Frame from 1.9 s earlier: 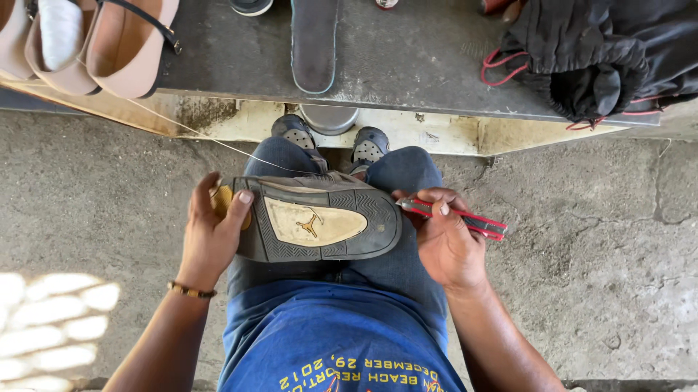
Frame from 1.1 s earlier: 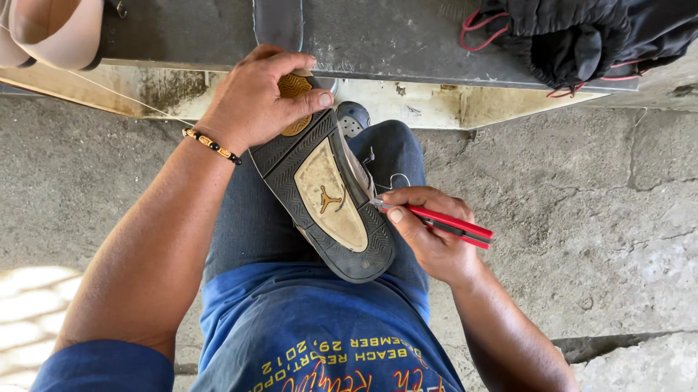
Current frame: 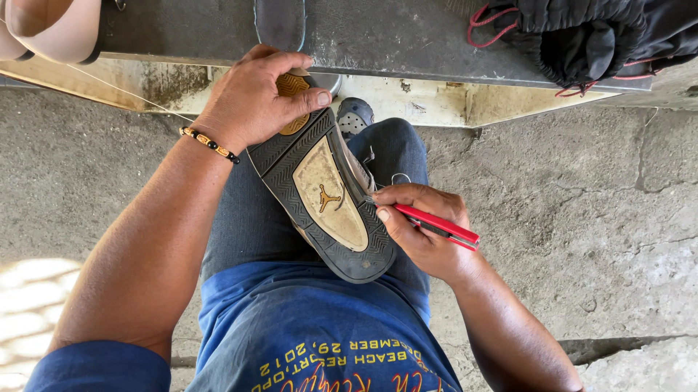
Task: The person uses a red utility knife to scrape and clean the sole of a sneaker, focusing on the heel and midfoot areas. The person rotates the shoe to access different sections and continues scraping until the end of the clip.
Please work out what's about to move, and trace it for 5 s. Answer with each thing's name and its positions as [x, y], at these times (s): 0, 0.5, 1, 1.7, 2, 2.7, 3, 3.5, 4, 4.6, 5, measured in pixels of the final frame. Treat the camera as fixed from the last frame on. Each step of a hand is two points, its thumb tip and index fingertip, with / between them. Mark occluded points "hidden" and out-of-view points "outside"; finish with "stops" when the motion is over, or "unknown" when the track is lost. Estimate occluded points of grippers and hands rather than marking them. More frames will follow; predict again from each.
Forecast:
grey sneaker with black and cream sole: [321, 181] [320, 190] [319, 190] [314, 194] [309, 195] [286, 188] [360, 184] [316, 174] [270, 182] [263, 188] [266, 191]
red utility knife: [424, 220] [429, 234] [440, 249] [447, 275] [447, 284] [432, 222] [454, 66] [417, 89] [319, 141] [318, 139] [315, 155]
left hand: [328, 98]/[311, 63] [323, 111]/[304, 76] [319, 111]/[302, 76] [309, 113]/[292, 81] [301, 116]/[286, 83] [203, 142]/[189, 144] [309, 251]/[292, 242] [294, 37]/[337, 48] [209, 54]/[258, 65] [229, 62]/[266, 62] [229, 61]/[266, 64]
right hand: [382, 209]/[380, 203] [387, 222]/[383, 216] [397, 234]/[394, 229] [404, 254]/[408, 253] [405, 262]/[406, 260] [422, 200]/[410, 190] [432, 45]/[419, 33] [388, 58]/[389, 27] [278, 137]/[278, 125] [261, 120]/[263, 108] [263, 128]/[262, 117]

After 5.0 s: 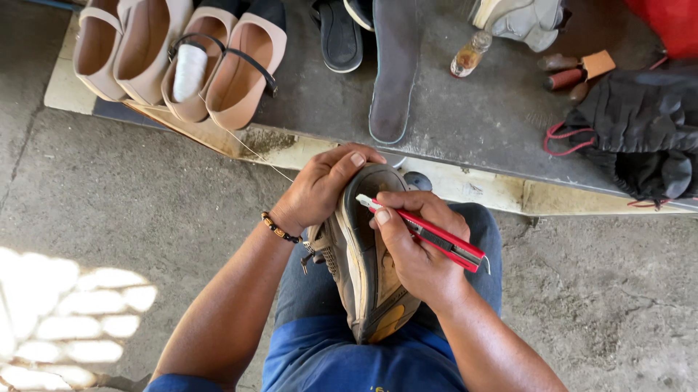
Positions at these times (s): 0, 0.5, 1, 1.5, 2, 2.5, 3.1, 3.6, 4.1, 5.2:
red utility knife: [422, 232] [428, 235] [427, 241] [430, 257] [450, 235] [444, 243] [447, 255] [432, 249] [423, 270] [435, 237]
left hand: [363, 151]/[386, 154] [370, 152]/[392, 156] [370, 155]/[390, 159] [371, 156]/[392, 159] [383, 158]/[405, 158] [385, 158]/[405, 159] [377, 154]/[398, 157] [348, 152]/[367, 155] [352, 154]/[368, 157] [360, 158]/[384, 156]
right hand: [384, 205]/[384, 196] [391, 212]/[392, 204] [389, 222]/[389, 212] [390, 239]/[393, 228] [404, 216]/[404, 205] [404, 221]/[404, 210] [403, 241]/[401, 231] [395, 225]/[395, 211] [387, 235]/[390, 221] [386, 222]/[386, 207]

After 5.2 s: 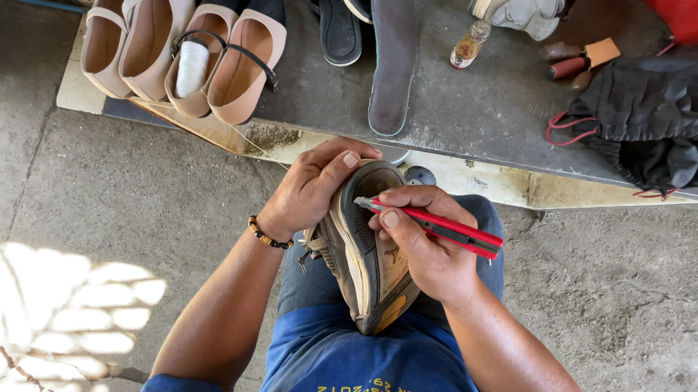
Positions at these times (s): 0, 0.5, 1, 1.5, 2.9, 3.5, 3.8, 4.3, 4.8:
grey sneaker with black and cream sole: [364, 246] [365, 247] [365, 248] [361, 247] [355, 239] [346, 240] stops
red utility knife: [431, 225] [430, 231] [432, 245] [439, 251] [427, 225] [385, 196] [384, 195] [390, 212] [407, 214]
left hand: [356, 148]/[380, 146] [360, 152]/[382, 149] [360, 153]/[382, 150] [354, 154]/[372, 156] [351, 176]/[353, 141] [312, 161]/[342, 143] [312, 163]/[343, 145] [311, 159]/[342, 141] [319, 199]/[340, 148]
right hand: [382, 211]/[382, 197] [380, 215]/[383, 201] [383, 240]/[386, 225] [398, 229]/[398, 210] [405, 211]/[394, 204] [341, 190]/[344, 179] [342, 185]/[347, 178] [350, 201]/[354, 192] [380, 206]/[376, 201]

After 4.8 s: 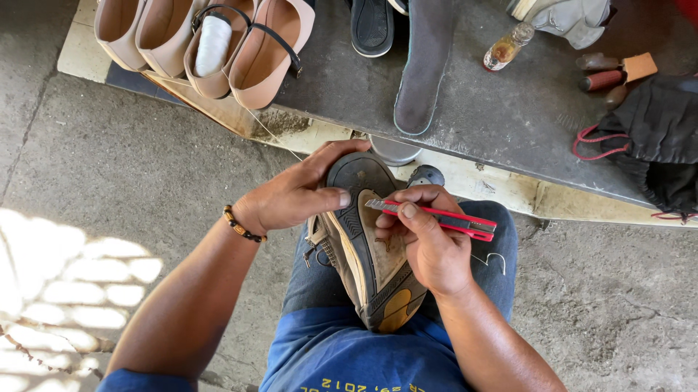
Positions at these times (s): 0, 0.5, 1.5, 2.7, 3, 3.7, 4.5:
red utility knife: [433, 218] [422, 214] [419, 201] [424, 236] [427, 245] [415, 244] [431, 220]
left hand: [346, 196]/[368, 143] [334, 169]/[354, 135] [353, 130]/[376, 135] [357, 131]/[378, 135] [358, 132]/[378, 136] stops
right hand: [406, 207]/[401, 202] [394, 207]/[390, 198] [381, 186]/[383, 175] [386, 222]/[390, 215] [389, 233]/[394, 225] [379, 221]/[384, 215] [394, 210]/[394, 198]

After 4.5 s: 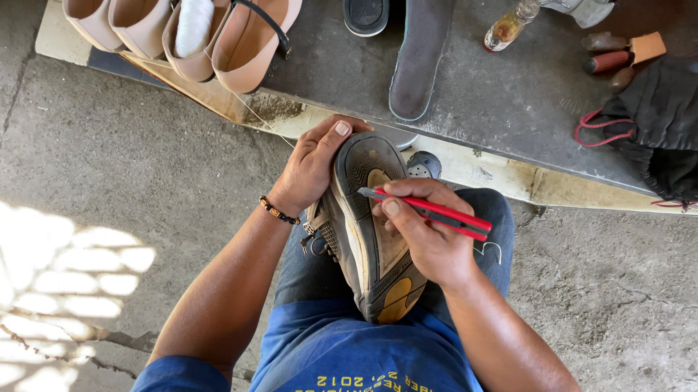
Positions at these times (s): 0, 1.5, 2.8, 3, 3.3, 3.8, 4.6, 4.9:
red utility knife: [426, 211] [457, 232] [423, 225] [421, 227] [417, 231] [422, 245] [423, 229] [433, 235]
left hand: [352, 122]/[376, 125] [373, 120]/[383, 131] [348, 117]/[371, 127] [347, 118]/[370, 130] [345, 119]/[368, 128] [351, 120]/[373, 129] stops
right hand: [388, 201]/[387, 189] [432, 222]/[427, 209] [381, 212]/[386, 204] [382, 216]/[384, 207] [378, 217]/[381, 211] [386, 229]/[389, 222] [385, 217]/[389, 209] [393, 224]/[397, 216]

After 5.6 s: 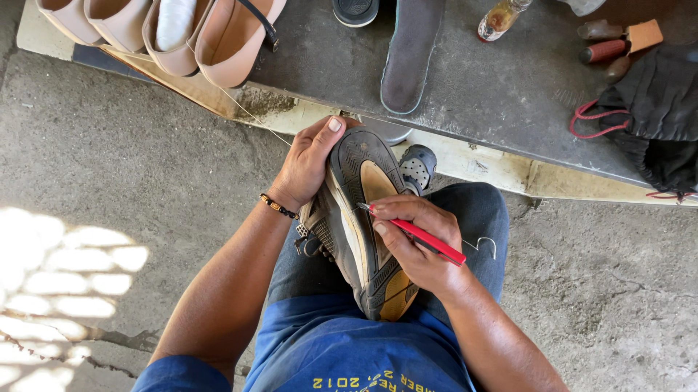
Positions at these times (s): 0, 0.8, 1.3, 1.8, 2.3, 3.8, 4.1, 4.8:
grey sneaker with black and cream sole: [360, 224] [366, 229] [367, 229] [367, 229] [369, 230] [366, 229] [359, 225] [393, 230]
red utility knife: [413, 232] [429, 220] [423, 222] [430, 235] [430, 216] [485, 222] [468, 230] [496, 279]
left hand: [343, 116]/[364, 128] [354, 121]/[377, 130] [356, 122]/[378, 128] [357, 124]/[379, 129] [358, 123]/[380, 128] [303, 125]/[341, 130] [275, 119]/[315, 122] [332, 122]/[381, 135]
right hand: [374, 219]/[378, 214] [389, 206]/[392, 195] [379, 207]/[386, 195] [389, 223]/[392, 213] [388, 200]/[395, 190] [468, 210]/[458, 199] [466, 219]/[451, 209] [496, 273]/[475, 260]

